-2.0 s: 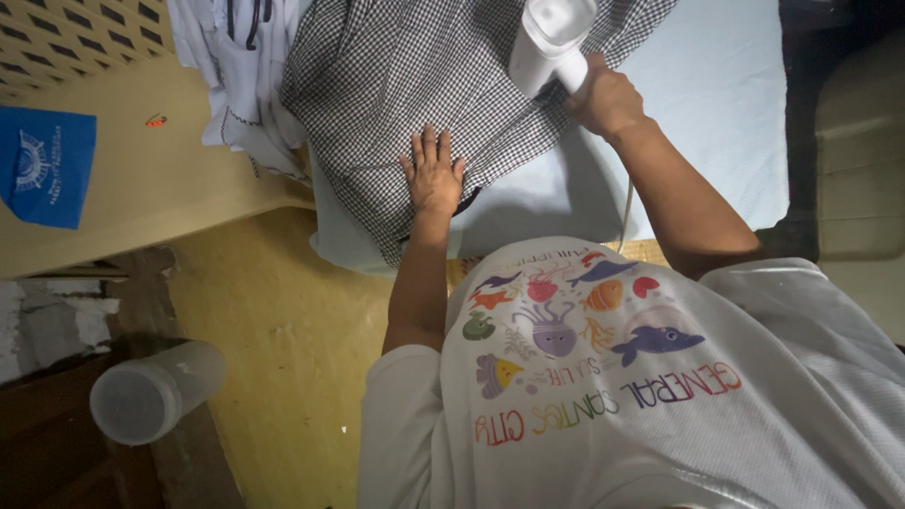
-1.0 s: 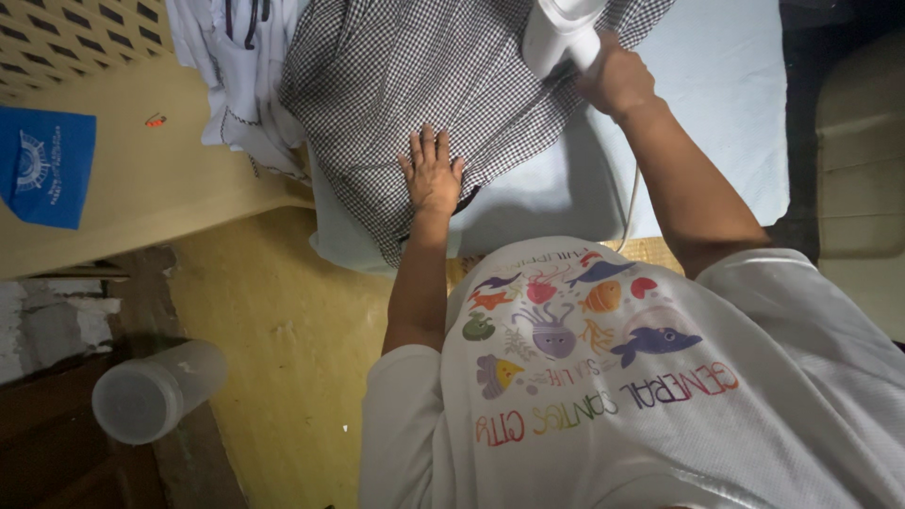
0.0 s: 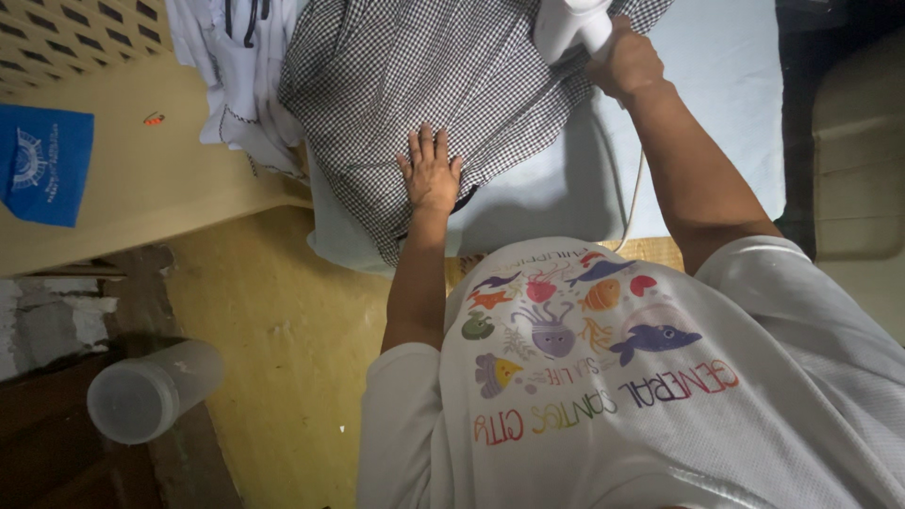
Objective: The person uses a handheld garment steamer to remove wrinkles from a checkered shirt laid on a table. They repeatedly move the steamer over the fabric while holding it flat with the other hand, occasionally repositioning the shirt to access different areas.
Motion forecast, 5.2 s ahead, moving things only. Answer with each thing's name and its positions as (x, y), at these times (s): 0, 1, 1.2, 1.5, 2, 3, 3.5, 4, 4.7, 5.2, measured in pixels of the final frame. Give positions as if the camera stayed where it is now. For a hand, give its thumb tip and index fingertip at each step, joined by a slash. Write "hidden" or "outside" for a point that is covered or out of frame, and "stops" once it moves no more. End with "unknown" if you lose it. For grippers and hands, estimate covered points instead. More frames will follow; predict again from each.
white handheld garment steamer: (575, 20) (583, 14) (585, 15) (589, 12) (592, 14) (465, 45) (436, 73) (440, 74) (457, 59) (469, 47)
left hand: (461, 159)/(441, 131) (461, 160)/(440, 131) (461, 160)/(441, 131) (461, 161)/(440, 132) (460, 160)/(440, 132) (458, 158)/(445, 125) (451, 157)/(424, 124) (451, 158)/(433, 128) stops
right hand: (596, 68)/(616, 30) (604, 57)/(625, 24) (607, 55)/(630, 19) (610, 52)/(632, 11) (611, 47)/(633, 14) (503, 97)/(506, 45) (477, 127)/(477, 83) (478, 127)/(485, 89) (491, 110)/(498, 73) (503, 99)/(512, 61)

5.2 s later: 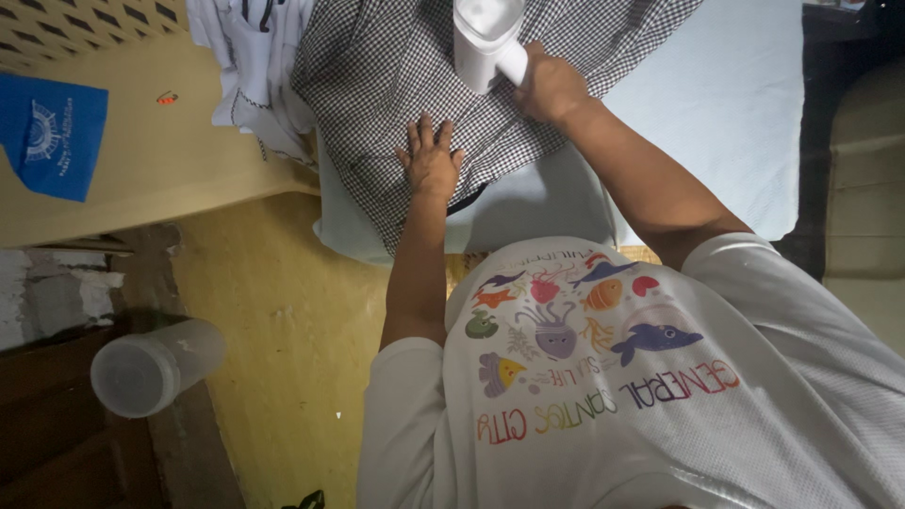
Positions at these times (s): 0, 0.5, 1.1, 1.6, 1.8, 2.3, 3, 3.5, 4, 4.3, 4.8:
white handheld garment steamer: (488, 41) (494, 39) (508, 33) (521, 29) (524, 27) (531, 22) (542, 15) (547, 14) (554, 11) (556, 10) (562, 8)
right hand: (520, 95)/(531, 58) (524, 92)/(538, 58) (538, 79)/(553, 47) (545, 73)/(564, 39) (551, 69)/(569, 37) (557, 63)/(574, 31) (566, 58)/(586, 24) (575, 53)/(594, 20) (580, 45)/(605, 3) (582, 42)/outside (584, 38)/(608, 2)

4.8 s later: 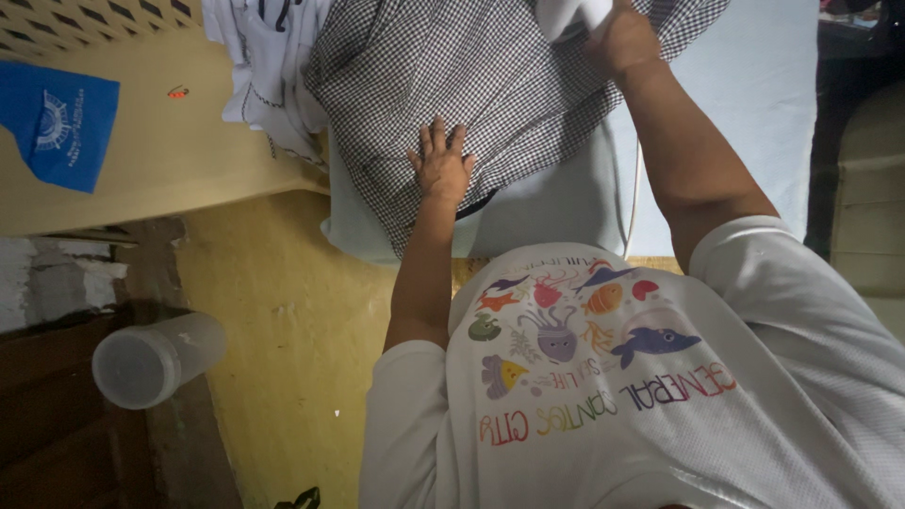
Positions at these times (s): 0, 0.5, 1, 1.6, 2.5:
white handheld garment steamer: (574, 10) (576, 0) outside outside (573, 22)
right hand: (595, 41)/(620, 5) (597, 38)/(625, 5) (599, 40)/(626, 7) (590, 51)/(615, 21) (585, 87)/(596, 48)

